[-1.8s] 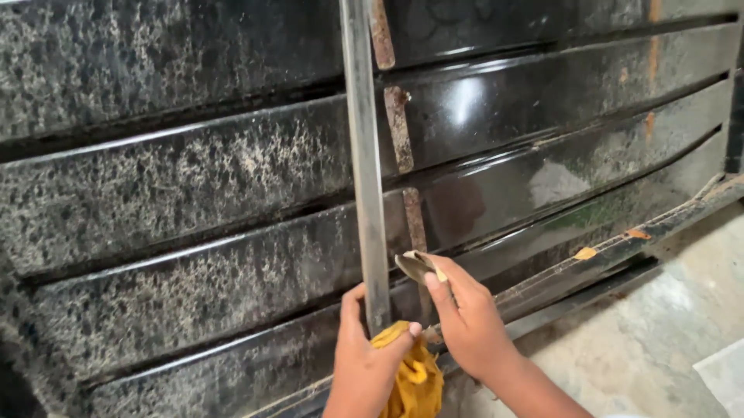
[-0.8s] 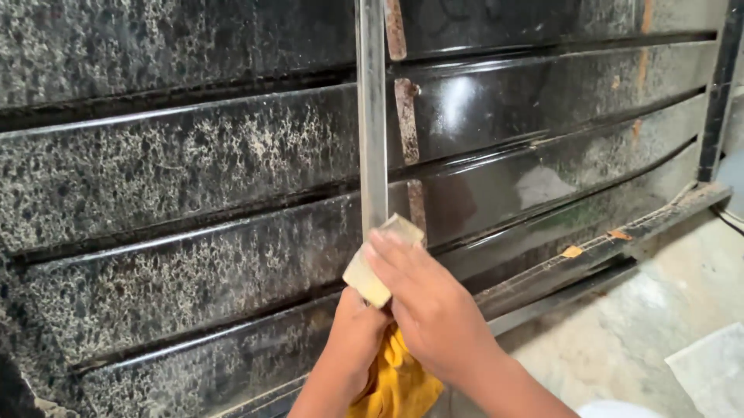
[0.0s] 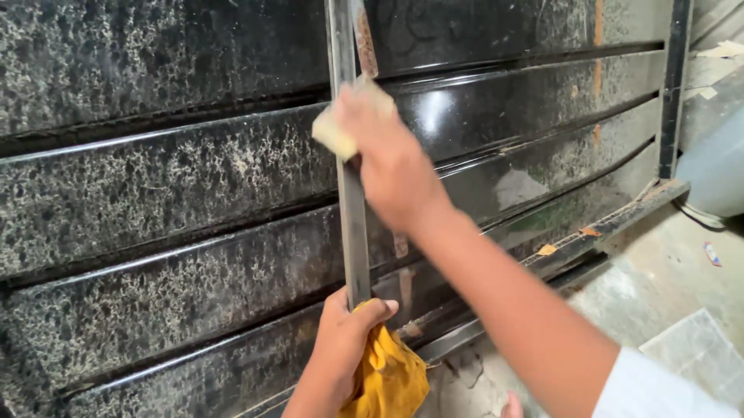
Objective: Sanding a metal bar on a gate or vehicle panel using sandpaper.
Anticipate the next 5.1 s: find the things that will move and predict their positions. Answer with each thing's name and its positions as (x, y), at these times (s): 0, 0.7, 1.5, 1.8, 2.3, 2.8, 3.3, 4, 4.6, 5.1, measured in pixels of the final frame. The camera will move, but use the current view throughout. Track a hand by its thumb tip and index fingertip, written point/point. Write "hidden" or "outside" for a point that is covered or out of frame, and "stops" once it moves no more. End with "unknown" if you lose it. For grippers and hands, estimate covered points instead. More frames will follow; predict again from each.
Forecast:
folded pale yellow sandpaper: (349, 120) (341, 113) (341, 239) (333, 60) (347, 128) (351, 209) (370, 210) (362, 147) (354, 180) (356, 228)
long rusty square metal bar: (350, 174) (343, 172) (343, 143) (346, 142) (351, 176) (352, 133) (352, 134) (353, 98) (356, 115) (362, 129)
yellow cloth: (388, 377) (386, 371) (385, 368) (388, 367) (387, 368) (389, 368) (391, 369) (411, 364) (417, 363) (390, 330)
left hand: (390, 303)/(381, 301) (386, 309)/(387, 294) (387, 312)/(388, 296) (393, 315)/(392, 303) (392, 316)/(390, 306) (392, 319)/(392, 306) (397, 323)/(398, 307) (413, 320)/(405, 319) (401, 316)/(384, 292) (401, 321)/(374, 302)
right hand: (364, 154)/(337, 117) (370, 149)/(327, 117) (389, 244)/(325, 230) (364, 100)/(316, 63) (383, 158)/(331, 138) (394, 227)/(339, 219) (415, 244)/(357, 240) (398, 189)/(341, 155) (415, 219)/(339, 202) (379, 273)/(332, 242)

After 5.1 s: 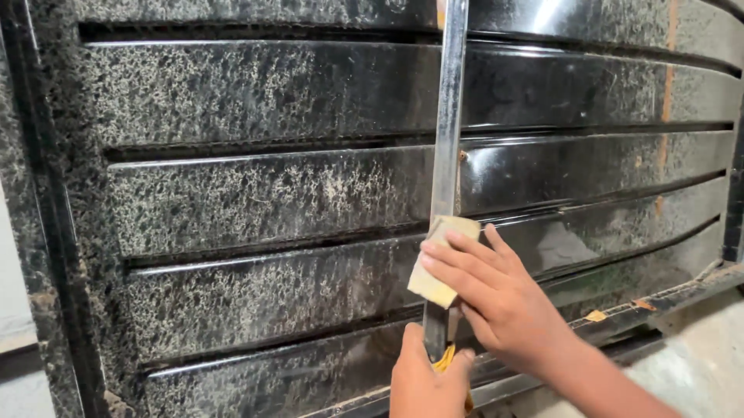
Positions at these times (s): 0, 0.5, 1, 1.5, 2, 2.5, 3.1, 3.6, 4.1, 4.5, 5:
folded pale yellow sandpaper: (443, 261) (470, 263) (468, 261) (449, 217) (425, 261) (427, 231) (433, 228) (427, 307) (446, 176) (420, 303) (442, 202)
long rusty square metal bar: (446, 168) (436, 181) (442, 181) (455, 156) (452, 162) (445, 163) (449, 160) (454, 167) (452, 125) (446, 171) (459, 151)
yellow cloth: (449, 362) (445, 396) (447, 392) (458, 393) (451, 399) (450, 400) (458, 395) (458, 396) (457, 389) (460, 371) (463, 348)
left hand: (461, 356)/(434, 332) (448, 364)/(464, 343) (467, 354)/(449, 340) (464, 354)/(444, 341) (456, 350)/(440, 344) (455, 347)/(441, 342) (459, 350)/(441, 339) (460, 351)/(442, 336) (459, 349)/(433, 341) (455, 347)/(433, 338) (464, 353)/(442, 343)
right hand: (458, 306)/(421, 270) (478, 284)/(462, 251) (480, 280)/(463, 245) (482, 247)/(441, 211) (458, 276)/(421, 257) (456, 279)/(428, 270) (461, 271)/(436, 262) (459, 290)/(432, 282) (466, 241)/(436, 242) (457, 279)/(434, 266) (471, 254)/(437, 246)

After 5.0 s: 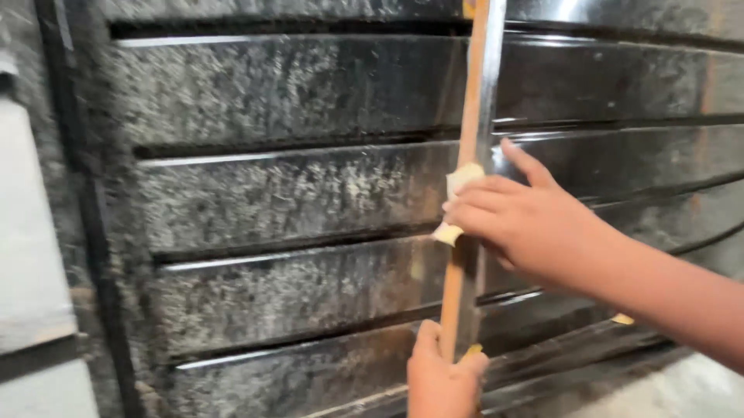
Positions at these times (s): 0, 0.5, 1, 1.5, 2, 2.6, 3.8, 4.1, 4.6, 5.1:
folded pale yellow sandpaper: (458, 204) (442, 272) (452, 263) (493, 236) (476, 232) (464, 324) (456, 279) (461, 286) (496, 230) (454, 314)
long rusty square metal bar: (475, 151) (472, 178) (496, 176) (490, 166) (487, 165) (482, 160) (498, 154) (498, 161) (509, 165) (490, 203)
yellow cloth: (474, 352) (474, 355) (509, 383) (490, 393) (471, 404) (442, 403) (432, 398) (438, 396) (437, 409) outside
left hand: (475, 356)/(453, 345) (480, 361)/(462, 344) (511, 388)/(476, 337) (467, 377)/(427, 344) (460, 344)/(475, 351) (419, 318)/(471, 351) (424, 309)/(458, 348) (426, 315)/(459, 347) (431, 314)/(471, 359) (432, 297)/(467, 345)
right hand: (487, 258)/(452, 249) (466, 316)/(444, 293) (480, 307)/(448, 285) (521, 280)/(475, 248) (503, 269)/(457, 232) (508, 325)/(468, 295) (499, 285)/(464, 261) (503, 286)/(467, 262) (496, 300)/(464, 283) (504, 306)/(460, 294)

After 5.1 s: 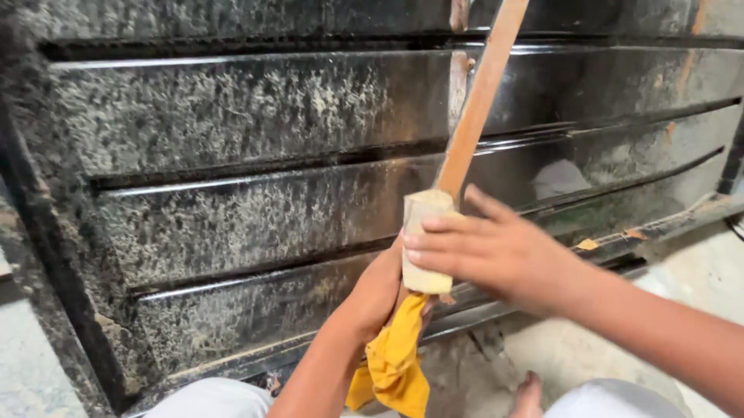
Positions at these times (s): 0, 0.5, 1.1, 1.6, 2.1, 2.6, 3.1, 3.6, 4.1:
folded pale yellow sandpaper: (427, 242) (473, 158) (451, 198) (513, 137) (441, 250) (438, 258) (497, 175) (446, 237) (433, 262)
long rusty square metal bar: (472, 122) (489, 99) (493, 92) (514, 80) (520, 74) (524, 71) (530, 68) (517, 74) (514, 68)
yellow cloth: (394, 360) (396, 360) (402, 347) (426, 325) (427, 320) (428, 316) (428, 312) (416, 323) (403, 325)
left hand: (405, 226)/(438, 273) (411, 227)/(444, 269) (411, 232)/(441, 278) (412, 254)/(442, 281) (415, 268)/(434, 261) (412, 260)/(439, 275) (410, 255)/(432, 276) (405, 254)/(433, 281) (403, 250)/(432, 282)
right hand: (479, 233)/(434, 220) (496, 190)/(464, 163) (488, 208)/(448, 189) (504, 224)/(461, 199) (476, 270)/(437, 244) (499, 238)/(461, 205) (503, 233)/(466, 201) (472, 279)/(433, 265) (489, 247)/(451, 217)

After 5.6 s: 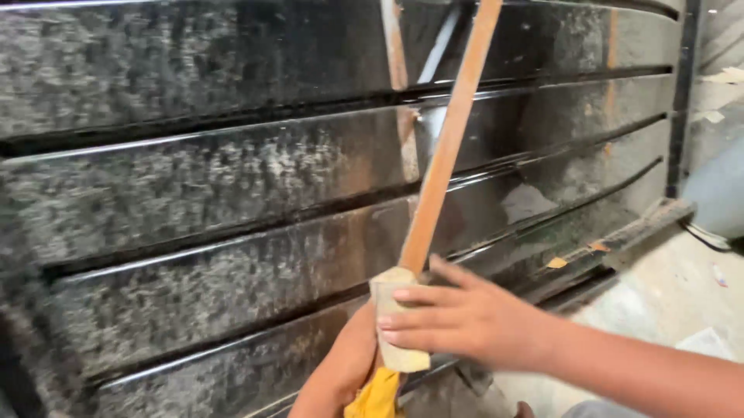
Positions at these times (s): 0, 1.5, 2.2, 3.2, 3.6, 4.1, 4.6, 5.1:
folded pale yellow sandpaper: (399, 320) (409, 267) (407, 239) (510, 221) (463, 333) (454, 346) (441, 338) (411, 267)
long rusty square metal bar: (442, 168) (431, 149) (446, 143) (436, 156) stops
yellow cloth: (375, 397) (374, 354) (378, 374) stops
left hand: (374, 272)/(417, 300) (369, 271)/(400, 318) (379, 267)/(416, 333) (373, 269)/(408, 331) (373, 267)/(402, 309) (375, 270)/(406, 313) (376, 271)/(404, 319) (375, 271)/(408, 305)
right hand: (437, 290)/(402, 281) (457, 242)/(425, 227) (436, 238)/(403, 235) (517, 233)/(498, 215) (480, 316)/(460, 289) (449, 348)/(448, 318) (450, 337)/(437, 312) (458, 292)/(422, 250)

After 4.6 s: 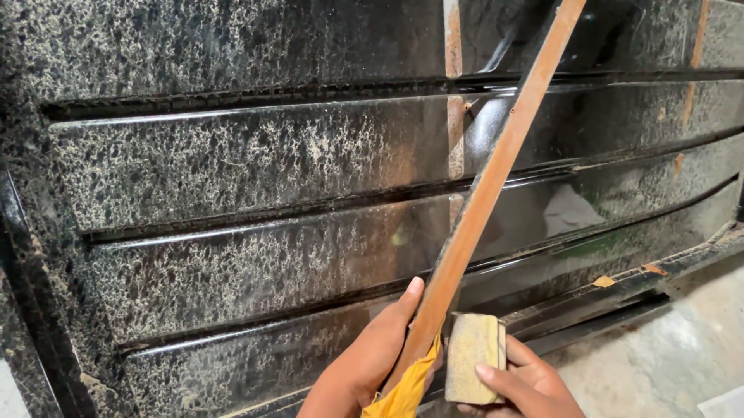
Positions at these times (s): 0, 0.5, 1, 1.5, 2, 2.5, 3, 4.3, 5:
folded pale yellow sandpaper: (475, 359) (457, 284) (430, 303) (443, 311) (452, 304) (493, 228) (490, 238) (452, 327) (495, 251)
long rusty square metal bar: (495, 174) (496, 173) (493, 169) (499, 162) (503, 165) (502, 165) (506, 171) (503, 182) (514, 171)
left hand: (417, 283)/(442, 335) (416, 282)/(447, 322) (416, 290)/(446, 315) (412, 288)/(448, 316) (414, 290)/(446, 324) (420, 287)/(451, 325) stops
right hand: (487, 360)/(474, 331) (504, 316)/(471, 268) (477, 305)/(443, 278) (500, 300)/(454, 267) (495, 299)/(460, 273) (514, 285)/(471, 247) (505, 294)/(466, 265) (493, 315)/(462, 291) (529, 284)/(493, 252)

